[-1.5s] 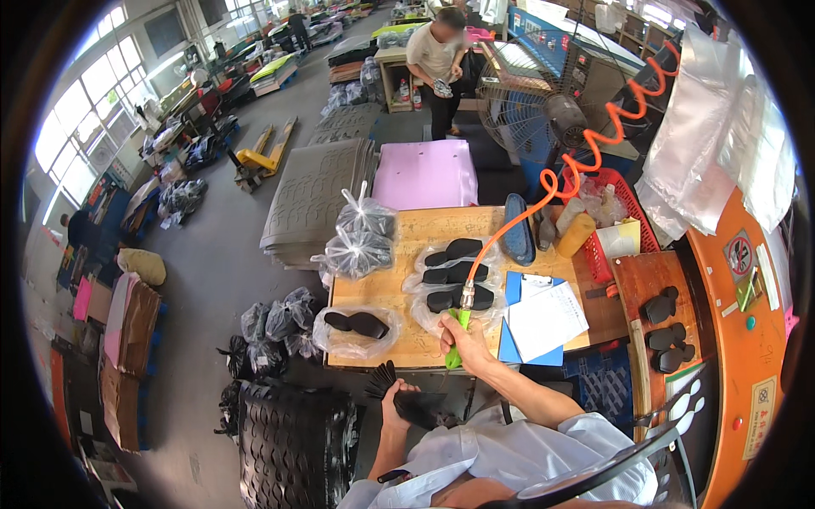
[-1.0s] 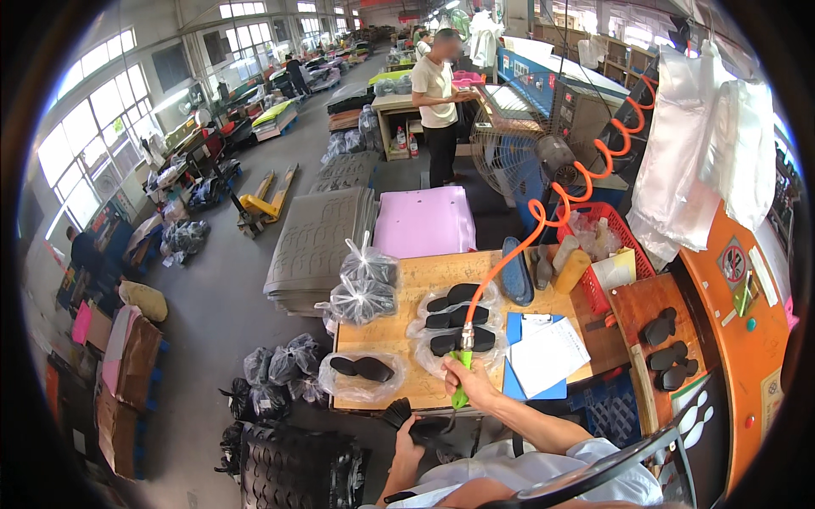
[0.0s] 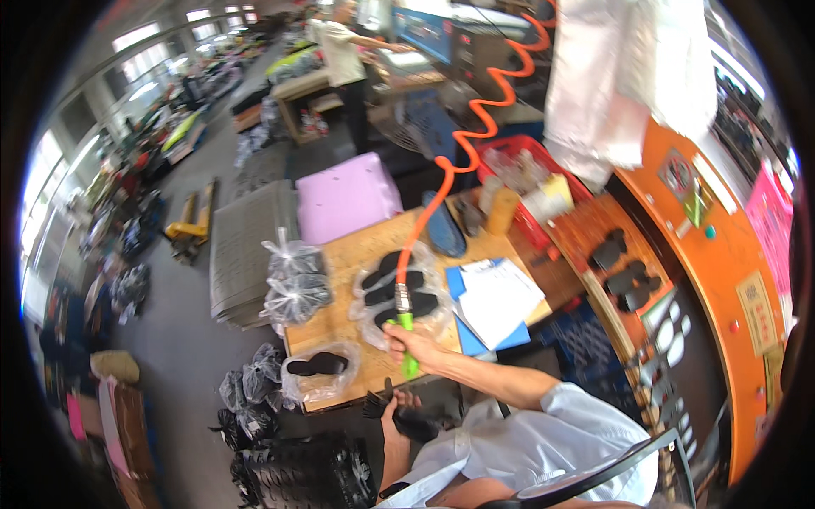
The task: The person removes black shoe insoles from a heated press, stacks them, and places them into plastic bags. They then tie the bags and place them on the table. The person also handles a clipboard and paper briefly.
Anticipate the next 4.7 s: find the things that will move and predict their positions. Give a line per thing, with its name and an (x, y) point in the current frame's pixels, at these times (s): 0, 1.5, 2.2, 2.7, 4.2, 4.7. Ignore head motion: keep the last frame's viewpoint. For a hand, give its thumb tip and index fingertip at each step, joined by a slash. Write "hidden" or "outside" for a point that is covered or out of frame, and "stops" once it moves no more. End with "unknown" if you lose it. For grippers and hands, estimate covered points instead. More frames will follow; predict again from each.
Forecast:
green air blow gun with orange hose: (407, 344) (522, 277) stops
stack of black insoles: (401, 416) (370, 404) (333, 414) (327, 414) (348, 431) (356, 448)
left hand: (392, 397)/(396, 395) (358, 394)/(364, 389) (340, 412)/(334, 404) (332, 426)/(324, 415) (356, 443)/(363, 432) (356, 455)/(357, 448)
right hand: (385, 329)/(389, 340) (395, 392)/(397, 383) (366, 405)/(359, 393) (375, 396)/(365, 388) (341, 426)/(351, 427) (349, 434)/(359, 434)

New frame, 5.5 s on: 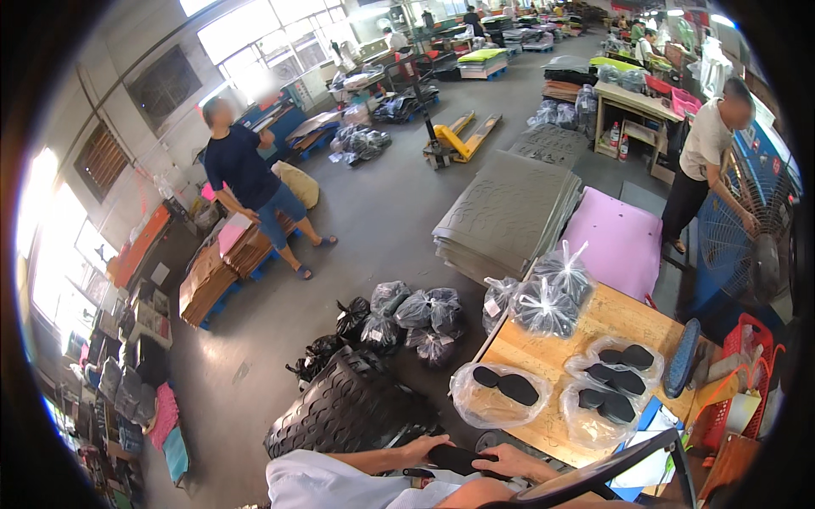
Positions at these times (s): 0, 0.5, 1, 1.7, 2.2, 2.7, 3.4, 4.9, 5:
stack of black insoles: (461, 459) (466, 456) (466, 449) (478, 420) (484, 413) (486, 407) (487, 404) (490, 393) (491, 393)
left hand: (448, 444)/(454, 448) (450, 436)/(456, 429) (459, 429)/(464, 429) (461, 404)/(468, 401) (462, 397)/(464, 391) (465, 392)/(465, 389) (470, 400)/(465, 397) (506, 390)/(507, 392) (506, 390)/(506, 391)
right hand: (472, 467)/(477, 462) (474, 464)/(483, 457) (474, 458)/(485, 450) (488, 429)/(487, 433) (506, 424)/(509, 416) (507, 414)/(511, 408) (509, 422)/(529, 409) (515, 387)/(528, 381) (516, 387)/(530, 380)

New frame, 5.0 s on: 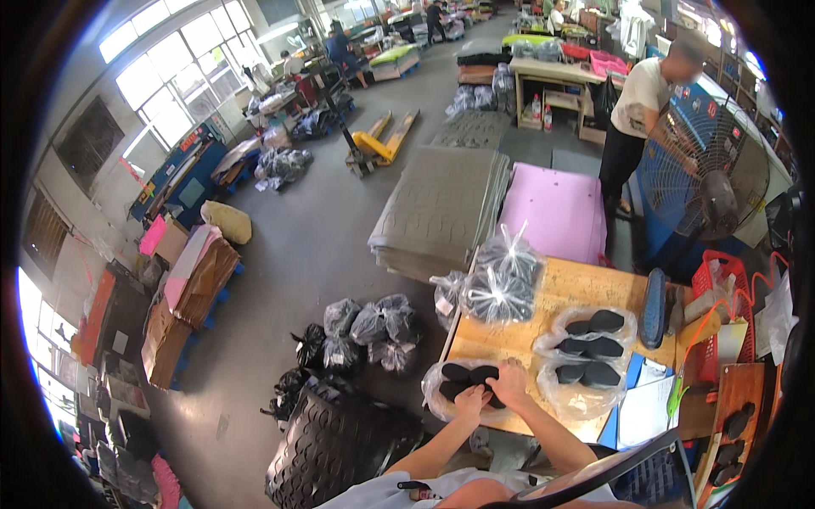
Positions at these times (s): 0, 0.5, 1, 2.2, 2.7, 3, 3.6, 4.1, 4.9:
stack of black insoles: (466, 392) (470, 398) (460, 410) (462, 411) (463, 404) (453, 404) (467, 406) (464, 411) (474, 378)
left hand: (480, 385)/(481, 386) (460, 384)/(463, 382) (455, 401)/(456, 399) (443, 405)/(464, 401) (452, 397)/(462, 395) (446, 384)/(453, 391) (458, 385)/(472, 386) (452, 393)/(465, 393) (449, 371)/(444, 363)
right hand: (489, 380)/(501, 370) (476, 396)/(482, 390) (488, 380)/(501, 369) (469, 415)/(468, 404) (482, 413)/(484, 409) (463, 423)/(472, 408) (477, 417)/(483, 406) (475, 421)/(482, 407) (497, 380)/(498, 380)

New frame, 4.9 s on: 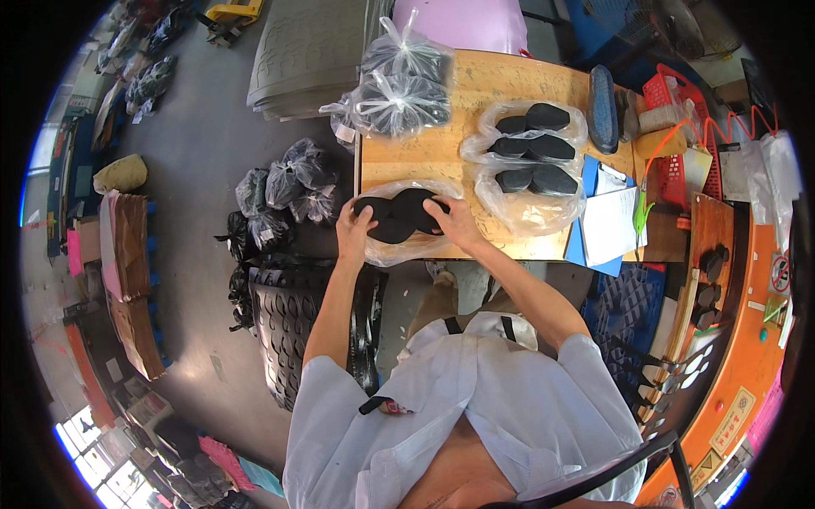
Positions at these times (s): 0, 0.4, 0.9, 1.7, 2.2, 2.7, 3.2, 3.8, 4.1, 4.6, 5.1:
stack of black insoles: (400, 207) (403, 205) (412, 203) (424, 202) stops
left hand: (369, 208)/(362, 199) (374, 212)/(352, 192) (380, 216)/(384, 195) (367, 220)/(374, 190) (619, 238)/(627, 227) (691, 302)/(698, 286) (681, 304)/(689, 289) stops
right hand: (427, 204)/(430, 202) (435, 211)/(443, 193) (437, 222)/(439, 196) (447, 223)/(453, 198) (693, 322)/(687, 331) (686, 316)/(675, 320) (690, 311)/(679, 314) (693, 312)/(681, 317) stops

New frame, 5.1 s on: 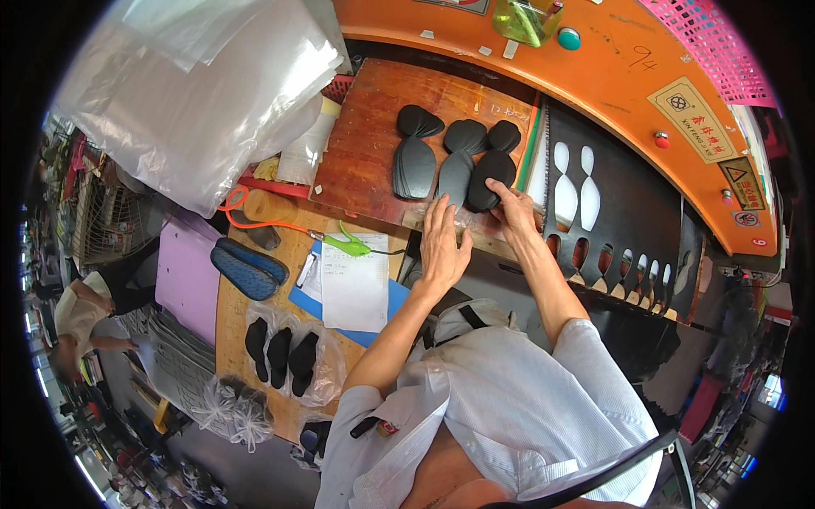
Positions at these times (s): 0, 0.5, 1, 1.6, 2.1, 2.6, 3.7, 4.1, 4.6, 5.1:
stack of black insoles: (494, 169) (496, 170) (498, 172) (498, 172) (498, 172) (502, 173) (522, 149) (497, 168) (514, 183) (375, 176)
left hand: (465, 232)/(450, 206) (465, 232)/(450, 207) (408, 177)/(383, 164) (425, 158)/(402, 161) (425, 158)/(403, 157) (451, 224)/(448, 208) (478, 231)/(473, 218) (468, 246)/(465, 227) (464, 249)/(459, 224) (382, 193)/(353, 136)
right hand: (489, 182)/(492, 189) (492, 182)/(495, 190) (499, 206)/(503, 203) (421, 184)/(435, 162) (422, 186)/(433, 169) (503, 165)/(515, 163) (510, 139)/(514, 146) (488, 157)/(493, 159) (502, 195)/(514, 175) (402, 174)/(385, 154)

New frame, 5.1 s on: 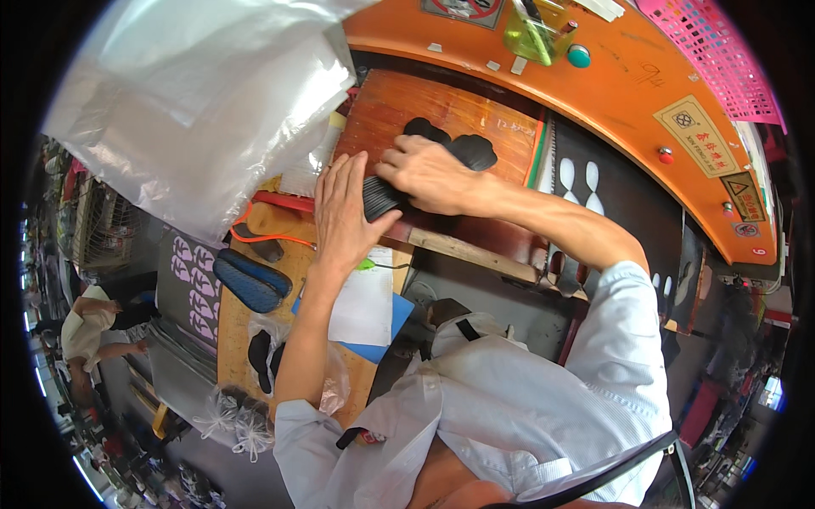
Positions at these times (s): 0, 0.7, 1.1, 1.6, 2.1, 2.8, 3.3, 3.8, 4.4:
stack of black insoles: (382, 193) (355, 173) (353, 172) (351, 170) (342, 315) (359, 455) (338, 448) stops
left hand: (389, 210)/(360, 153) (362, 189)/(334, 168) (380, 187)/(341, 156) (361, 189)/(334, 174) (346, 322)/(347, 308) (356, 465)/(354, 450) (337, 458)/(343, 446) (333, 457)/(349, 445) (331, 458)/(353, 445)
right hand: (409, 192)/(392, 172) (365, 184)/(357, 149) (345, 152)/(358, 156) (347, 126)/(352, 132) (309, 294)/(318, 289) (369, 453)/(362, 434) (334, 439)/(334, 422) stops

